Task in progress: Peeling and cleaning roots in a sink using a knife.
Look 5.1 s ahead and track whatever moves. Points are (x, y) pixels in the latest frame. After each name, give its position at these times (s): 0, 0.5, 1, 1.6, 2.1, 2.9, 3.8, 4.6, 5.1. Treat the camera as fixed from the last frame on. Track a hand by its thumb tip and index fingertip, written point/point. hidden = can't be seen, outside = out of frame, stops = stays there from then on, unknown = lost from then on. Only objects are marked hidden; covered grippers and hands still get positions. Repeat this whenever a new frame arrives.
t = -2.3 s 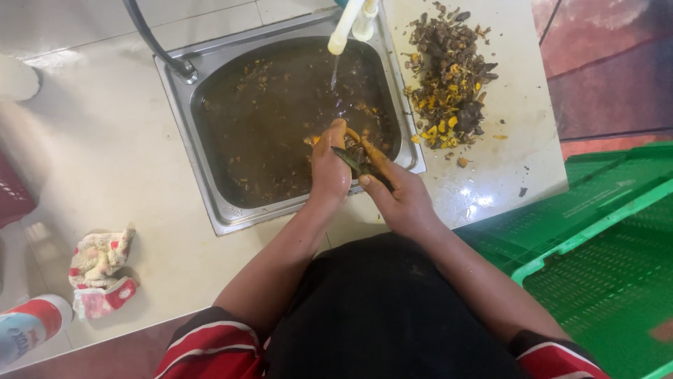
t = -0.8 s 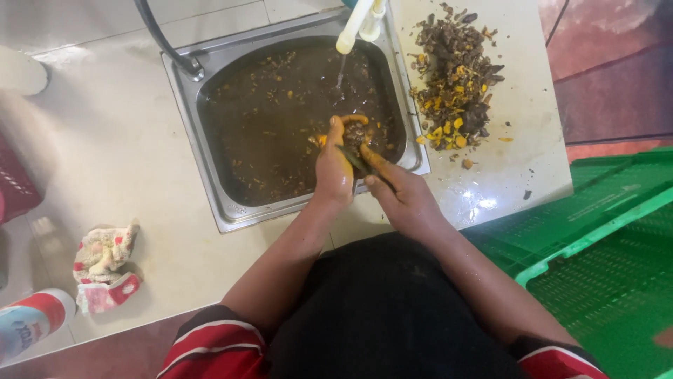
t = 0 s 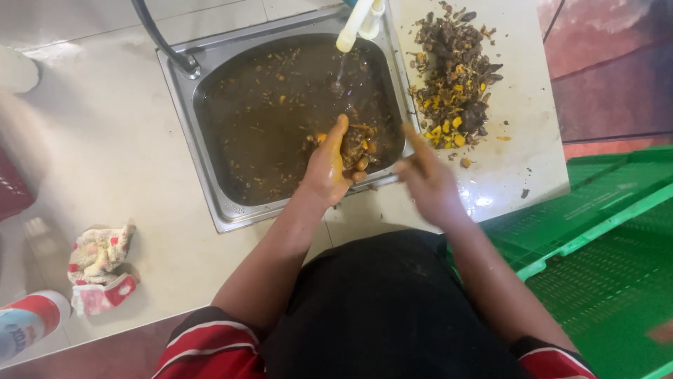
dark-handled knife: (412, 160) (367, 159) (376, 149) (407, 164) (372, 168) (437, 148) (460, 140) (371, 172) (466, 143)
knobbly turmeric root: (356, 147) (360, 154) (372, 164) (363, 161) (366, 170) (358, 154) (359, 156) (365, 159) (358, 150)
left hand: (345, 116)/(366, 132) (350, 124)/(370, 143) (363, 135)/(366, 142) (356, 127)/(359, 134) (367, 135)/(373, 136) (349, 128)/(367, 145) (351, 133)/(362, 146) (357, 134)/(370, 148) (346, 120)/(369, 134)
right hand: (400, 163)/(407, 125) (374, 170)/(372, 148) (380, 159)/(378, 152) (395, 173)/(393, 137) (375, 179)/(377, 156) (424, 151)/(427, 127) (446, 143)/(452, 133) (375, 182)/(374, 164) (456, 146)/(457, 134)

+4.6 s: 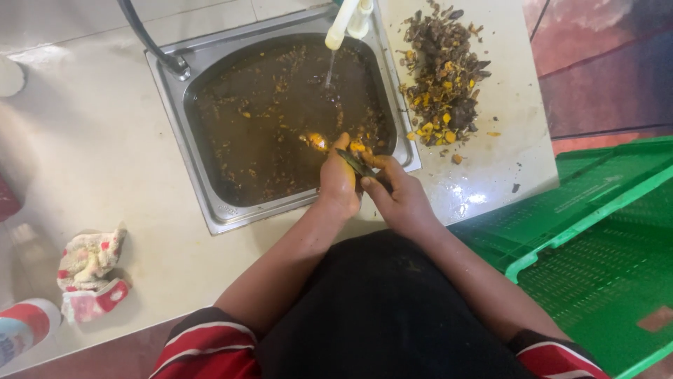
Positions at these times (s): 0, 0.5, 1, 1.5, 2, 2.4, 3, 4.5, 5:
dark-handled knife: (364, 169) (456, 139) (366, 170) (365, 173) (371, 162) (450, 142) (374, 158) (357, 160) (358, 163)
knobbly turmeric root: (357, 157) (350, 148) (355, 162) (354, 170) (360, 170) (339, 153) (350, 160) (341, 152) (344, 157)
left hand: (349, 132)/(362, 146) (337, 119)/(361, 132) (356, 130)/(367, 138) (357, 138)/(371, 150) (362, 146)/(371, 156) (333, 129)/(352, 143) (344, 129)/(352, 139) (334, 128)/(349, 139) (338, 137)/(349, 146)
right hand: (368, 180)/(367, 161) (447, 141)/(447, 130) (374, 178)/(372, 142) (372, 182)/(366, 153) (379, 174)/(370, 163) (442, 143)/(443, 136) (375, 170)/(366, 152) (342, 175)/(364, 165) (342, 176)/(364, 173)

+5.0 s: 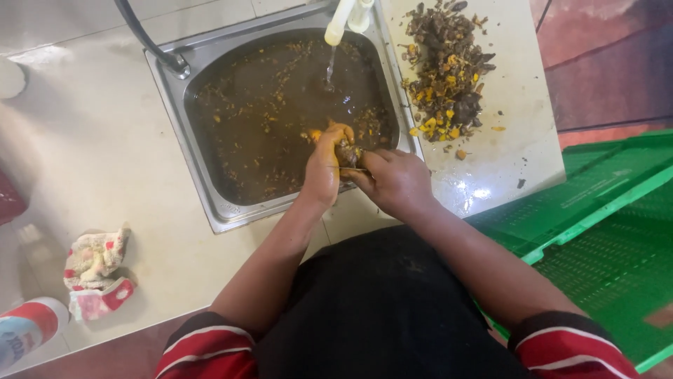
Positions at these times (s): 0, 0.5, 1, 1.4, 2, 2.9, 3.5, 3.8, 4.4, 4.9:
dark-handled knife: (361, 161) (369, 162) (368, 162) (358, 168) (358, 169) (357, 154) (381, 148) (374, 145) (466, 95) (386, 155)
knobbly turmeric root: (347, 155) (352, 154) (352, 158) (347, 163) (338, 163) (349, 151) (361, 148) (365, 150) (364, 145) (376, 151)
left hand: (341, 135)/(352, 143) (348, 132)/(357, 140) (346, 132)/(347, 126) (344, 135)/(348, 156) (340, 145)/(338, 160) (353, 124)/(343, 139) (357, 119)/(357, 149) (354, 115)/(366, 161) (353, 118)/(359, 152) (374, 133)/(367, 134)
right hand: (345, 174)/(368, 171) (348, 173)/(373, 166) (349, 176)/(374, 164) (346, 180)/(366, 177) (332, 180)/(360, 164) (349, 167)/(363, 158) (361, 165)/(380, 147) (366, 155)/(382, 153) (429, 114)/(461, 88) (376, 168)/(396, 161)

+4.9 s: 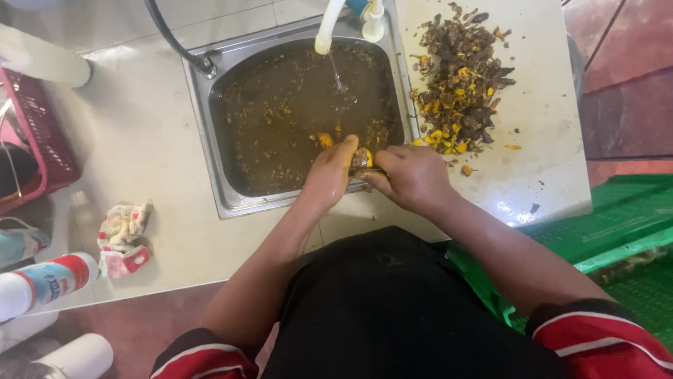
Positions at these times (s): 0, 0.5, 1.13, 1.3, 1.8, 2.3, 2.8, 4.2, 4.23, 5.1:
dark-handled knife: (373, 165) (375, 160) (374, 166) (375, 164) (458, 118) (391, 162) (385, 168) (348, 154) (348, 152) (333, 177)
knobbly turmeric root: (361, 160) (365, 160) (359, 165) (360, 167) (352, 160) (373, 162) (370, 164) (329, 161) stops
left hand: (355, 142)/(358, 143) (361, 133)/(369, 177) (357, 142)/(358, 166) (358, 143)/(357, 166) (346, 142)/(363, 146) (368, 138)/(378, 145) (362, 148)/(379, 156) (321, 135)/(341, 148) (323, 136)/(342, 142) (323, 134)/(340, 140)
right hand: (361, 177)/(384, 172) (371, 165)/(391, 164) (364, 176)/(383, 164) (365, 174)/(386, 162) (433, 119)/(444, 124) (370, 174)/(398, 167) (371, 176)/(392, 168) (348, 168)/(355, 162) (344, 169)/(356, 166) (316, 181)/(341, 177)

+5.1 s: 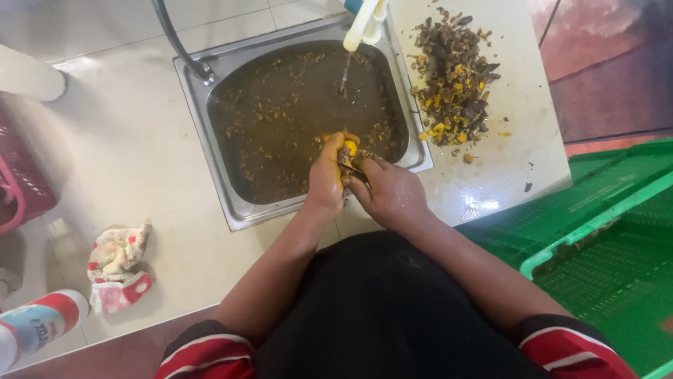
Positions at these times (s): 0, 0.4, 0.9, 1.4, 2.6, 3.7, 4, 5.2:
dark-handled knife: (359, 174) (354, 178) (362, 177) (366, 181) (379, 180) (375, 183) (463, 128) (378, 186)
knobbly turmeric root: (347, 157) (346, 162) (354, 161) (353, 165) (364, 158) (363, 167) (360, 159) (361, 166)
left hand: (343, 133)/(358, 138) (339, 138)/(354, 144) (348, 139)/(363, 143) (350, 140)/(364, 145) (356, 133)/(372, 139) (363, 138)/(375, 150) (348, 135)/(368, 149) (359, 139)/(370, 149)
right hand: (345, 179)/(365, 174) (346, 186)/(364, 188) (353, 184)/(367, 181) (353, 189)/(370, 184) (369, 183)/(382, 186) (371, 188)/(387, 190) (447, 129)/(449, 150) (364, 192)/(380, 187)

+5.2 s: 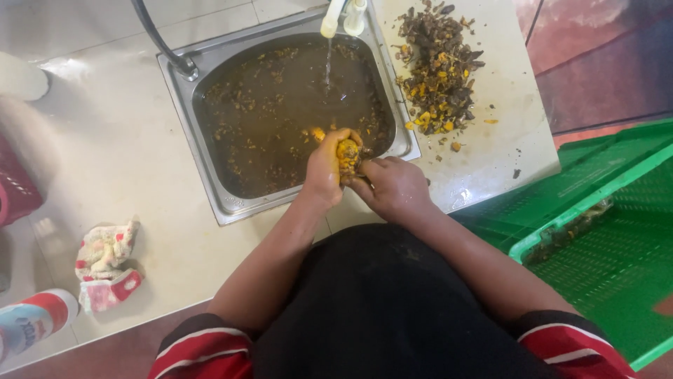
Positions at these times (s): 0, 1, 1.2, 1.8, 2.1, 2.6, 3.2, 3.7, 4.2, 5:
dark-handled knife: (364, 175) (359, 176) (377, 168) (371, 148) (364, 158) (368, 166) (439, 173) (442, 167) (443, 163) (444, 158)
left hand: (344, 130)/(356, 140) (350, 123)/(361, 141) (326, 115)/(348, 139) (349, 111)/(366, 133) (348, 112)/(357, 133) (355, 115)/(370, 145) (307, 144)/(293, 139) (293, 123)/(282, 132) (311, 96)/(290, 95) (251, 53)/(246, 67)
right hand: (350, 181)/(366, 176) (352, 183)/(365, 177) (375, 163)/(380, 158) (344, 180)/(381, 164) (353, 172)/(369, 173) (359, 172)/(373, 170) (437, 139)/(430, 155) (454, 134)/(437, 150) (449, 141)/(437, 154) (446, 134)/(433, 147)

